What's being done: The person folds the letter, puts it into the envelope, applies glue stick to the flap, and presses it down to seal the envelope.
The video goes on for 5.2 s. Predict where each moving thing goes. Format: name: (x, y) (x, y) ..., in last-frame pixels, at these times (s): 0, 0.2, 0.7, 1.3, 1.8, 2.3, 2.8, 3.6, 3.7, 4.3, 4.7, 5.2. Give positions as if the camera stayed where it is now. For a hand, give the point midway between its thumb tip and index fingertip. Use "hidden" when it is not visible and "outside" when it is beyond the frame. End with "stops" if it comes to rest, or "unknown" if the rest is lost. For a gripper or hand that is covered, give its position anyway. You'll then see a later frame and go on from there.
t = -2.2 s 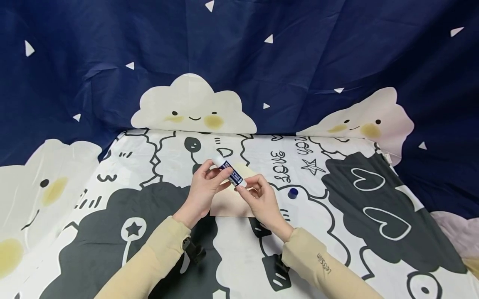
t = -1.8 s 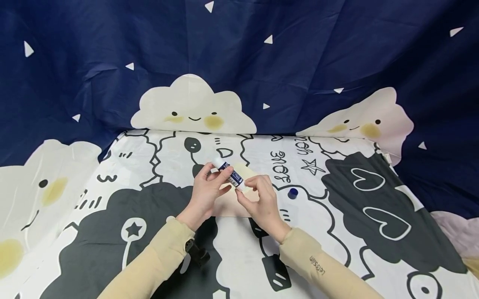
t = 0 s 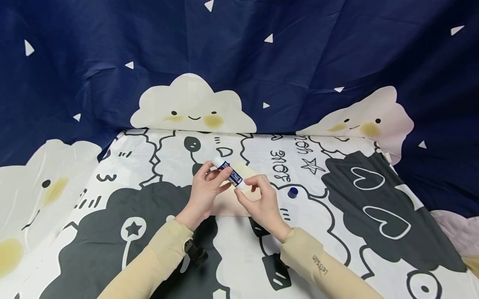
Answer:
blue and white glue stick: (230, 174) (231, 174) (231, 175) (230, 175) (227, 177) (227, 175) (224, 178) (226, 179) (226, 180) (230, 183) stops
blue glue stick cap: (293, 192) (293, 192) (293, 192) (293, 192) (293, 192) (293, 192) (293, 192) (280, 180) (267, 178) (251, 177) (249, 177) (247, 179)
left hand: (234, 167) (235, 166) (235, 167) (235, 166) (235, 170) (237, 177) (236, 178) (236, 179) (238, 180) (241, 182) stops
right hand: (246, 187) (249, 188) (247, 187) (251, 188) (277, 185) (295, 186) (295, 190) (281, 180) (270, 177) (255, 176) (253, 177) (250, 179)

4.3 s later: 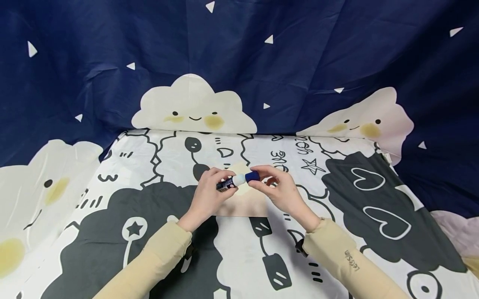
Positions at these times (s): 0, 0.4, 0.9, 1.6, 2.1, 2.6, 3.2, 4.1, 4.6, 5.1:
blue and white glue stick: (231, 183) (231, 184) (232, 184) (232, 185) (231, 183) (234, 183) (254, 174) (290, 170) (299, 176) (304, 181)
blue glue stick cap: (252, 177) (250, 177) (248, 179) (245, 181) (244, 179) (246, 179) (267, 169) (302, 168) (309, 172) (311, 175)
left hand: (242, 183) (244, 183) (245, 183) (246, 183) (244, 182) (246, 184) (241, 185) (228, 198) stops
right hand: (256, 176) (253, 177) (251, 179) (247, 182) (245, 180) (248, 179) (269, 168) (303, 167) (311, 170) (313, 174)

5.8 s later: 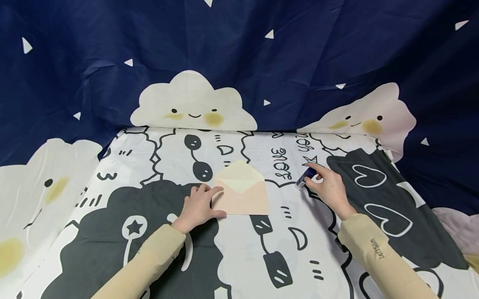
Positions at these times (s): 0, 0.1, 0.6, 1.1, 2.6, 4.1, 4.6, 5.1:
left hand: (230, 201) (230, 201) (230, 202) (230, 203) (229, 205) (225, 187) (227, 190) (229, 193)
right hand: (312, 171) (312, 170) (311, 168) (284, 176) (268, 204) (265, 188) (266, 191) (263, 193)

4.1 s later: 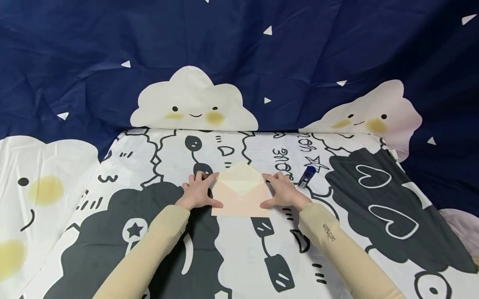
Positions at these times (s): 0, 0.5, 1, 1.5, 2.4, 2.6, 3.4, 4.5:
left hand: (226, 188) (228, 192) (229, 195) (232, 197) (235, 201) (234, 201) (234, 204) (233, 192)
right hand: (267, 189) (267, 192) (265, 195) (262, 198) (256, 204) (254, 206) (257, 205) (262, 193)

